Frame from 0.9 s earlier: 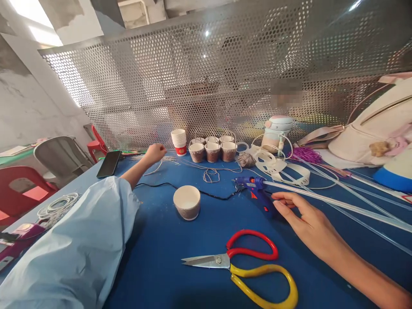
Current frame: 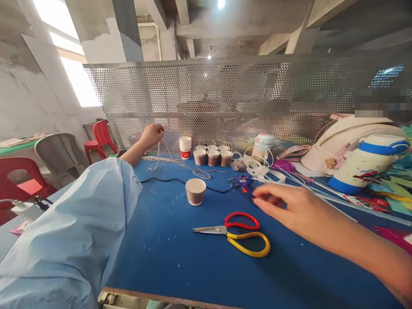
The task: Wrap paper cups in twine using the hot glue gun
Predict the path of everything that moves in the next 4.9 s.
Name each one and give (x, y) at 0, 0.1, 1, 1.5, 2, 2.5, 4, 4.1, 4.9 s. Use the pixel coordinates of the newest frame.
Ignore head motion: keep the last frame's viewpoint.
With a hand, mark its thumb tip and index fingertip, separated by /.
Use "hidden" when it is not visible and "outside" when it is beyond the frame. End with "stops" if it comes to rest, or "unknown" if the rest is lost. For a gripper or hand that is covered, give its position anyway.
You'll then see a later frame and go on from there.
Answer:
short length of twine: (159, 149) (161, 151) (188, 158) (190, 135) (200, 126) (236, 138) (213, 233) stops
left hand: (162, 134)/(165, 133) (163, 134)/(167, 133) (172, 154)/(174, 155) (189, 146)/(187, 138) (176, 144)/(176, 144) (169, 129)/(175, 132) (208, 194)/(211, 194) (208, 194)/(210, 195) (199, 201)/(198, 206)
right hand: (256, 199)/(255, 200) (226, 174)/(224, 175) (192, 133)/(193, 135) (194, 123)/(195, 123) (234, 102)/(232, 100) (247, 126)/(243, 126) (208, 189)/(212, 197) (207, 191)/(213, 198) (204, 196)/(211, 204)

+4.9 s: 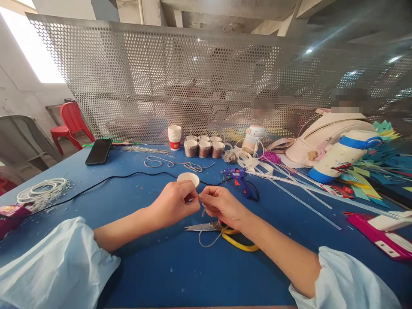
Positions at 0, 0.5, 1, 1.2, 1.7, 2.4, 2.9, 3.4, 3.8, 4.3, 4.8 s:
left hand: (192, 199)/(191, 204) (155, 156)/(155, 159) (59, 177)/(57, 172) (61, 177)/(61, 168) (79, 164)/(88, 144) (200, 213)/(193, 213) (199, 200)/(191, 216) (198, 202)/(191, 220) (201, 210)/(193, 223) (188, 192)/(190, 187) (182, 191)/(183, 186)
right hand: (198, 194)/(205, 201) (203, 196)/(200, 199) (203, 191)/(203, 197) (203, 191)/(203, 197) (201, 194)/(204, 199) (197, 199)/(199, 203) (195, 201)/(196, 205) (195, 206)/(194, 210) (198, 218)/(190, 206) (203, 194)/(203, 198) (210, 187)/(209, 190)

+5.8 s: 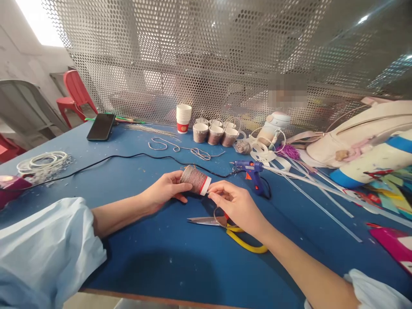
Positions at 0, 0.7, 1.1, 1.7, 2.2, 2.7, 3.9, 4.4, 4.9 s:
blue hot glue gun: (252, 171) (252, 171) (252, 171) (252, 171) (252, 171) (256, 168) (239, 202) stops
short length of twine: (219, 215) (215, 216) (211, 220) (203, 206) (230, 210) (229, 209) (221, 212) stops
left hand: (195, 186)/(197, 180) (194, 189)/(196, 180) (195, 187)/(192, 170) (201, 198)/(200, 201) (196, 195)/(194, 199) stops
right hand: (211, 193)/(208, 196) (210, 197)/(204, 201) (207, 198)/(203, 202) (204, 198)/(201, 204) (260, 185)/(265, 189) (248, 172)/(249, 175) (233, 207)/(239, 212) stops

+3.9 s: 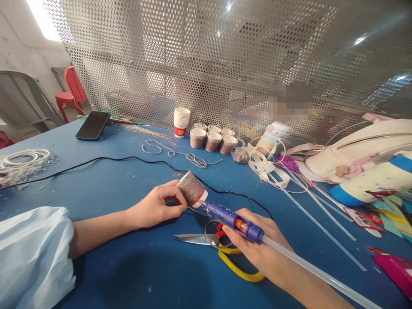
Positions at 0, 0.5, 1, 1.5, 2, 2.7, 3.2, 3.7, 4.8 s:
blue hot glue gun: (233, 221) (234, 217) (233, 218) (240, 179) (243, 186) stops
twine-wrapped paper cup: (192, 190) (192, 189) (192, 191) (191, 190) (191, 187) (198, 199) (198, 207) (193, 205) (192, 207)
short length of twine: (212, 228) (212, 228) (212, 229) (224, 228) (224, 231) (199, 221) (213, 230) (209, 236) (201, 226)
left hand: (185, 205)/(184, 210) (186, 205)/(184, 209) (186, 205)/(183, 210) (185, 205)/(182, 208) (191, 200)/(185, 204) (198, 218)/(196, 225) (193, 215)/(186, 205) (194, 214)/(194, 190) (201, 216)/(196, 193)
right hand: (226, 224)/(233, 230) (227, 222)/(235, 228) (227, 222)/(234, 227) (236, 180)/(236, 188) (246, 210)/(254, 220) (204, 224)/(202, 232) (219, 212)/(219, 216) (207, 219)/(209, 224) (206, 222)/(201, 227)

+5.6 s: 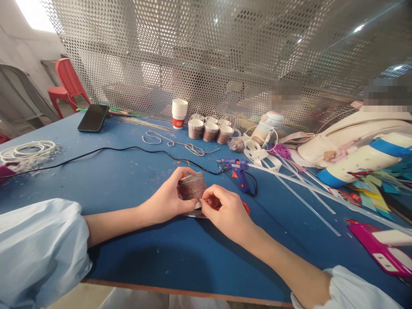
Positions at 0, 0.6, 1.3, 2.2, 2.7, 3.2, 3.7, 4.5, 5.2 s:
blue hot glue gun: (237, 168) (237, 168) (237, 168) (237, 168) (237, 168) (237, 168) (235, 166) (224, 205) (226, 201)
twine-wrapped paper cup: (192, 188) (192, 188) (192, 188) (188, 175) (189, 177) (188, 177) (191, 178) (187, 170) (187, 170)
short length of twine: (200, 203) (199, 202) (200, 202) (194, 216) (190, 220) (200, 220) (201, 221) (197, 221) (197, 221)
left hand: (199, 200)/(196, 178) (199, 199)/(193, 178) (198, 199)/(194, 178) (189, 185)/(184, 174) (192, 187)/(184, 178) (192, 187)/(181, 178) (194, 186)/(185, 176) (188, 181)/(182, 174) (188, 183)/(183, 174)
right hand: (205, 201)/(206, 205) (203, 200)/(205, 204) (205, 199)/(206, 204) (203, 244)/(193, 246) (205, 199)/(203, 200) (237, 188)/(245, 199) (230, 169)/(231, 169) (221, 209)/(220, 209) (222, 205)/(221, 208)

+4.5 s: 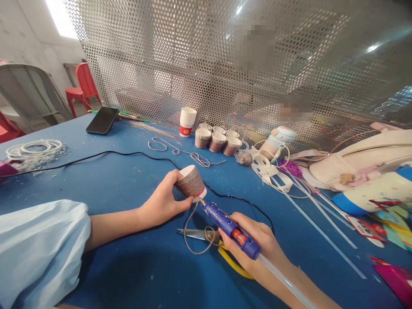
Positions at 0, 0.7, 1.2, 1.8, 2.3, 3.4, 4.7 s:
blue hot glue gun: (230, 230) (232, 225) (230, 230) (232, 228) (239, 217) (240, 199) (240, 199)
short length of twine: (198, 243) (197, 243) (197, 244) (198, 244) (197, 244) (197, 240) (198, 211)
left hand: (191, 195)/(185, 187) (191, 197)/(186, 187) (192, 198)/(186, 188) (192, 199)/(185, 189) (191, 197)/(185, 188) (191, 196)/(184, 185) (190, 205)/(183, 196)
right hand: (226, 231)/(224, 232) (226, 227)/(226, 230) (225, 231)/(226, 235) (226, 228)/(228, 235) (228, 220)/(233, 229) (252, 201)/(256, 207) (202, 206)/(202, 208)

